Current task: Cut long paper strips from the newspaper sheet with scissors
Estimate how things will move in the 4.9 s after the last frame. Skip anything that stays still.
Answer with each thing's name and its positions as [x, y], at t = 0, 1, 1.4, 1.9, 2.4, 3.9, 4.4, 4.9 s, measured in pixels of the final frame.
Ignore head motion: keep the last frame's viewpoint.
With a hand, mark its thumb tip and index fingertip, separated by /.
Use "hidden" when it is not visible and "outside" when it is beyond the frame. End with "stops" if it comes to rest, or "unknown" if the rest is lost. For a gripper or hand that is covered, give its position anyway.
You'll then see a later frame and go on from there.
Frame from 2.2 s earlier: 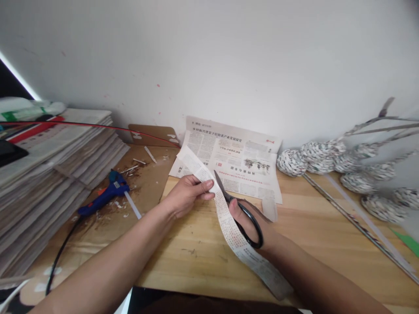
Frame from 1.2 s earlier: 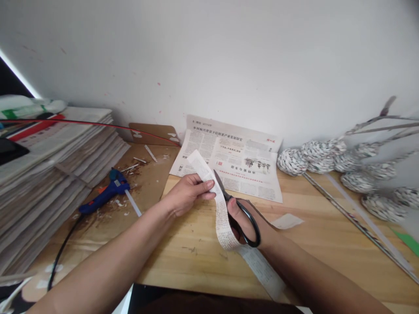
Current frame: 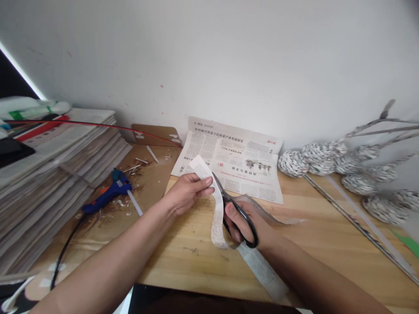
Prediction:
black scissors: [232, 209] [232, 211] [234, 212] [234, 210] [235, 209] [258, 168] [259, 176] [271, 182]
long newspaper strips: [220, 241] [215, 252] [207, 254] [205, 258] [206, 261] [151, 231] [119, 244] hidden
left hand: [216, 180]/[213, 179] [216, 176]/[214, 177] [222, 182]/[218, 186] [225, 190]/[223, 189] [225, 191]/[224, 190] [179, 147]/[177, 151] [142, 138]/[147, 146] [28, 125]/[44, 144]
right hand: [226, 202]/[233, 226] [227, 201]/[232, 227] [232, 199]/[228, 227] [231, 198]/[227, 226] [233, 196]/[229, 223] [261, 176]/[263, 175] [261, 180]/[264, 181] [273, 187]/[275, 187]

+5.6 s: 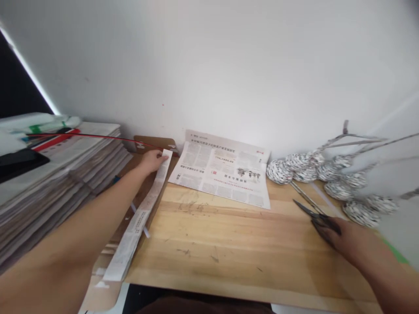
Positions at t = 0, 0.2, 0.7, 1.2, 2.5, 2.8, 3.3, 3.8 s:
black scissors: [318, 218] [321, 220] [328, 225] stops
long newspaper strips: [140, 218] [150, 217] stops
newspaper sheet: [223, 169] [223, 169] [217, 170] [221, 150] [224, 188] [224, 187] stops
left hand: [168, 156]/[165, 157] [170, 155]/[167, 149] [185, 169]/[178, 158] [173, 160]/[165, 158] [186, 250]/[207, 240] [196, 253]/[215, 243] [175, 227]/[182, 227] [207, 253]/[218, 244]
right hand: [319, 222]/[321, 225] [293, 205]/[290, 199] [260, 181]/[260, 182] [277, 176]/[278, 179] [289, 260]/[273, 239] [262, 260]/[249, 242] [266, 252]/[260, 252] [228, 255]/[223, 253]

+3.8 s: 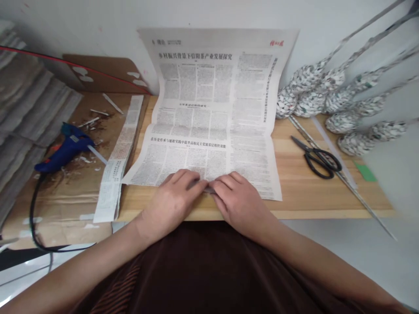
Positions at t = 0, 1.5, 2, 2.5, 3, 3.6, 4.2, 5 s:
newspaper sheet: [213, 118] [216, 111] stops
left hand: [196, 192]/[207, 183] [163, 165]/[155, 168] [161, 167]/[151, 160] [159, 165]/[150, 167] [158, 164]/[147, 160] [156, 164]/[144, 156] [155, 163]/[146, 166] [155, 162]/[144, 167]
right hand: [217, 191]/[212, 190] [251, 174]/[261, 181] [249, 173]/[262, 179] stops

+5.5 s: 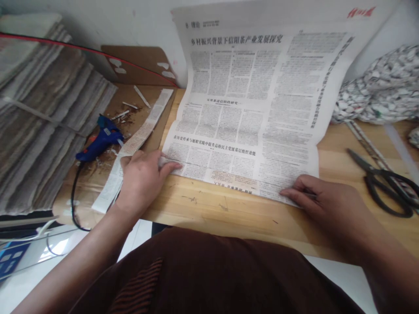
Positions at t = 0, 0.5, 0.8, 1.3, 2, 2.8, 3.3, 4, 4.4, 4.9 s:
left hand: [177, 162]/[165, 165] [174, 167]/[176, 164] [169, 176]/[182, 167] [199, 212]/[208, 175] [196, 205]/[212, 176] [200, 210]/[214, 183] [207, 210]/[218, 181] [229, 223]/[242, 189] [237, 224]/[250, 188] [241, 227]/[255, 189]
right hand: [282, 190]/[298, 198] [282, 190]/[299, 198] [283, 190]/[299, 199] [282, 190]/[300, 199] [282, 189]/[296, 195] [293, 182]/[303, 193] [301, 191]/[314, 200] [301, 189]/[315, 200] [302, 191]/[310, 194] [306, 192]/[305, 186]

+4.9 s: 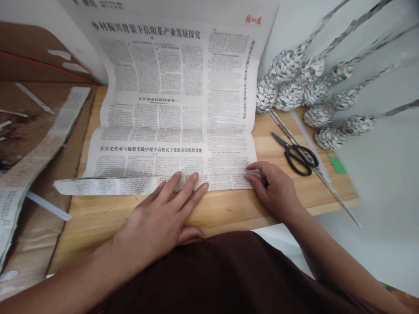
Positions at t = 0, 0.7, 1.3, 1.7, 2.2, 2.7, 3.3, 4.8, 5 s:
newspaper sheet: [178, 103] [173, 106] [172, 110] [169, 105] stops
left hand: [201, 226]/[206, 186] [205, 226]/[210, 186] [206, 225]/[208, 186] [208, 226]/[209, 185] [199, 235]/[198, 187] [166, 238]/[171, 190] [109, 205]/[122, 182] [107, 176]/[100, 180] [106, 175]/[99, 181]
right hand: [248, 175]/[248, 170] [264, 181]/[257, 167] [225, 220]/[230, 185] [252, 206]/[267, 179] [204, 222]/[200, 193] [197, 224]/[199, 192] [194, 221]/[194, 192] [213, 207]/[218, 183] [213, 206]/[218, 183]

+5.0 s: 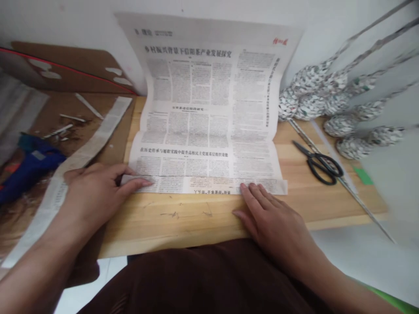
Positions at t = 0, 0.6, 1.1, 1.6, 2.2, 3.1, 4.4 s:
left hand: [145, 173]/[136, 179] [144, 176]/[137, 181] [143, 175]/[134, 179] [143, 177]/[133, 180] [141, 177]/[130, 182] [137, 175]/[127, 177] [187, 238]/[182, 185]
right hand: [241, 208]/[243, 187] [238, 210]/[234, 188] [235, 210]/[235, 185] [234, 205]/[239, 181] [236, 203]/[239, 182] stops

